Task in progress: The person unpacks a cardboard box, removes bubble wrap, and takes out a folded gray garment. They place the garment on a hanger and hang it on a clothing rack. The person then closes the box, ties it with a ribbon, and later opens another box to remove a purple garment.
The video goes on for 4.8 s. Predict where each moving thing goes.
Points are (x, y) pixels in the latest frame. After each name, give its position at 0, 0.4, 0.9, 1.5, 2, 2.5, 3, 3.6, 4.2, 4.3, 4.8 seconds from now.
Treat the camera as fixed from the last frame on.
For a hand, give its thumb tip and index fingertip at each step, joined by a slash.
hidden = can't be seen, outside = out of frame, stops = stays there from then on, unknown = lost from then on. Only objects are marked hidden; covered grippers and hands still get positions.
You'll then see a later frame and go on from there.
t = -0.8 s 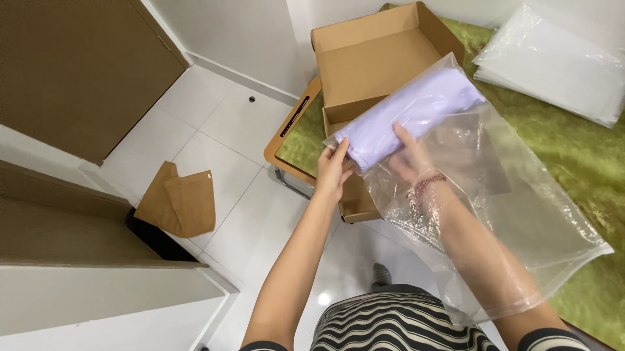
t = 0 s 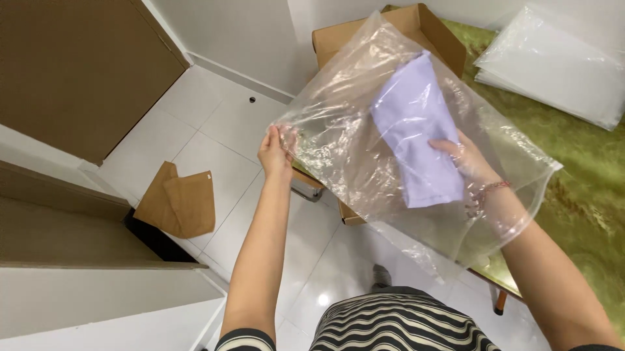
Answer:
purple garment: (418, 132) (453, 169) (532, 172) (563, 194) (565, 230) (604, 283) outside outside outside outside outside
clear plastic zip bag: (405, 151) (382, 169) (393, 157) (415, 167) (409, 166) (403, 170) stops
left hand: (272, 126)/(275, 126) (256, 155)/(260, 155) (277, 168)/(276, 169) (294, 183)/(295, 181) (324, 191)/(306, 192) (331, 196)/(301, 190) (511, 226)/(524, 219) outside outside outside outside
right hand: (427, 143)/(435, 127) (464, 164)/(462, 154) (557, 180)/(562, 166) (587, 203)/(601, 199) (579, 243)/(586, 241) (620, 315)/outside outside outside outside outside outside

